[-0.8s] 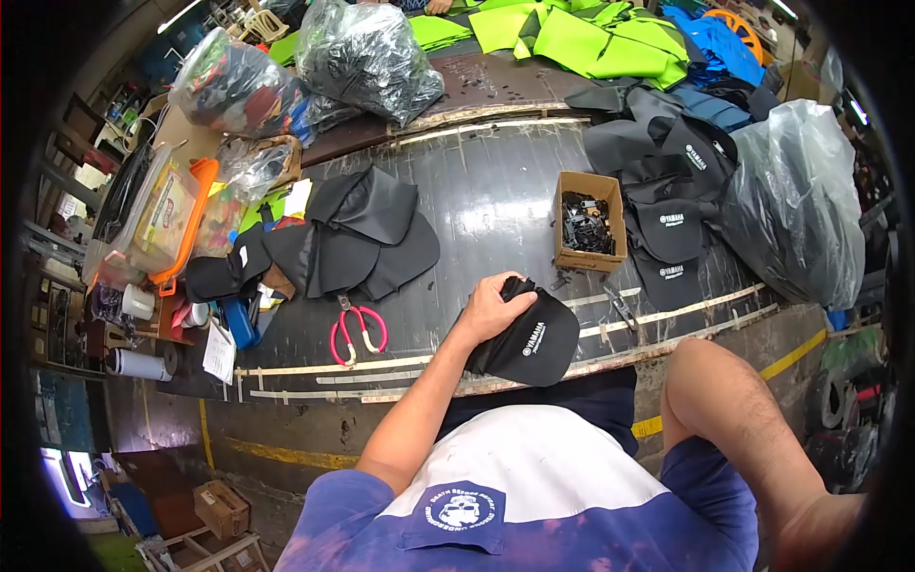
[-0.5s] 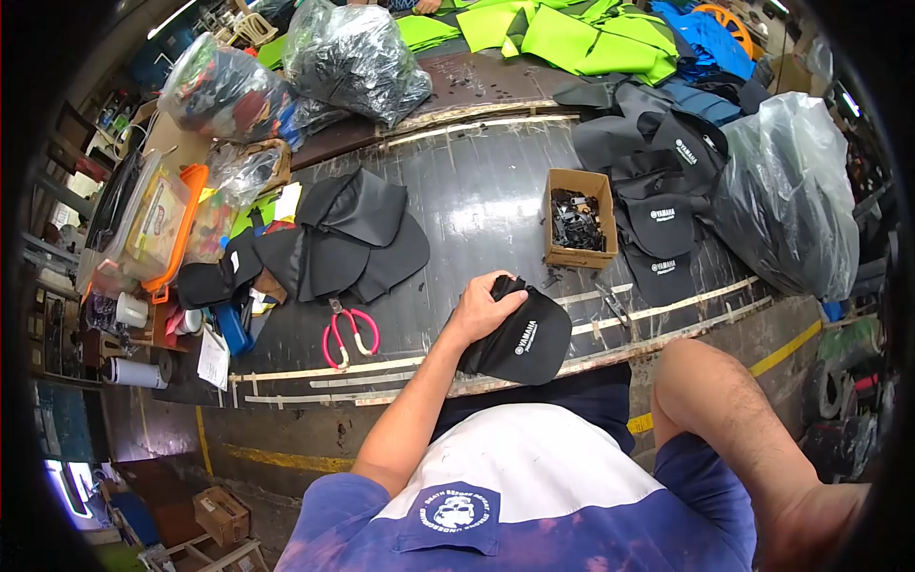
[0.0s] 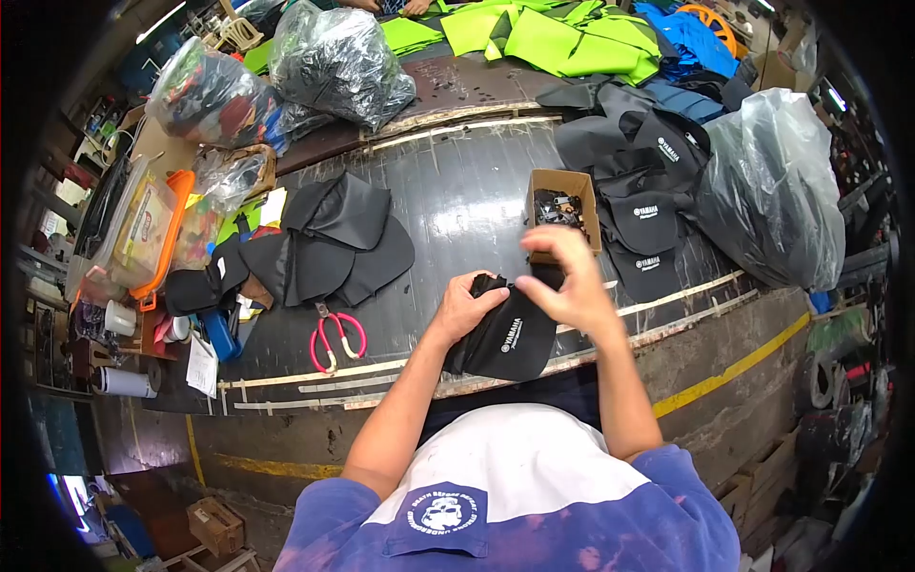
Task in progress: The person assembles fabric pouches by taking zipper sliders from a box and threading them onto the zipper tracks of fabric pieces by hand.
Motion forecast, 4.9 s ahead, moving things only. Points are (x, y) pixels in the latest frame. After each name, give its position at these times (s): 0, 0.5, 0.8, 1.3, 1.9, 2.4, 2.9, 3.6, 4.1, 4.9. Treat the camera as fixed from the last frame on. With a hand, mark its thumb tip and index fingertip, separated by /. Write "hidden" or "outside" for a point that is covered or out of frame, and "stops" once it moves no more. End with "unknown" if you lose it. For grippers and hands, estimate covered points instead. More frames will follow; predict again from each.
left hand: (505, 291)/(499, 290) (504, 297)/(503, 293) (506, 296)/(504, 292) (507, 296)/(509, 296) (505, 300)/(506, 301) (512, 302)/(510, 301) (516, 299)/(512, 302) (517, 301)/(510, 305) (515, 302)/(508, 306) (516, 312)/(510, 312)
right hand: (529, 275)/(537, 250) (513, 301)/(518, 290) (521, 299)/(520, 291) (524, 300)/(522, 292) (523, 300)/(518, 294) (527, 297)/(522, 290) (527, 295)/(524, 289) (527, 295)/(524, 288) (526, 296)/(522, 289) (522, 302)/(524, 283)

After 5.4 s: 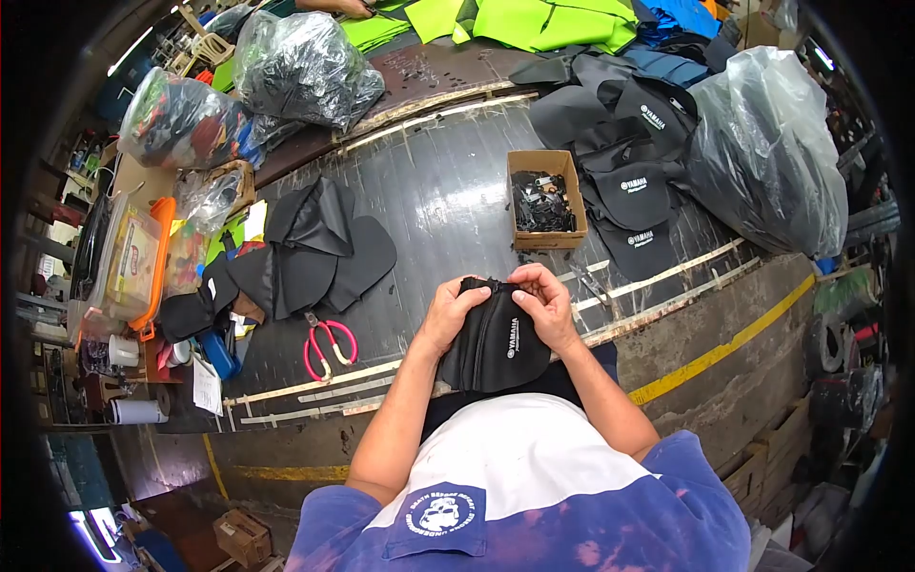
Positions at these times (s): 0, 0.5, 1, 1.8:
black Yamaha zippered fabric pouch: (495, 339) (495, 340) (495, 342) (477, 299)
left hand: (486, 290)/(490, 293) (486, 295)/(489, 292) (491, 288)/(491, 290) (430, 240)/(454, 237)
right hand: (512, 295)/(514, 276) (506, 300)/(511, 289) (510, 297)/(513, 292) outside

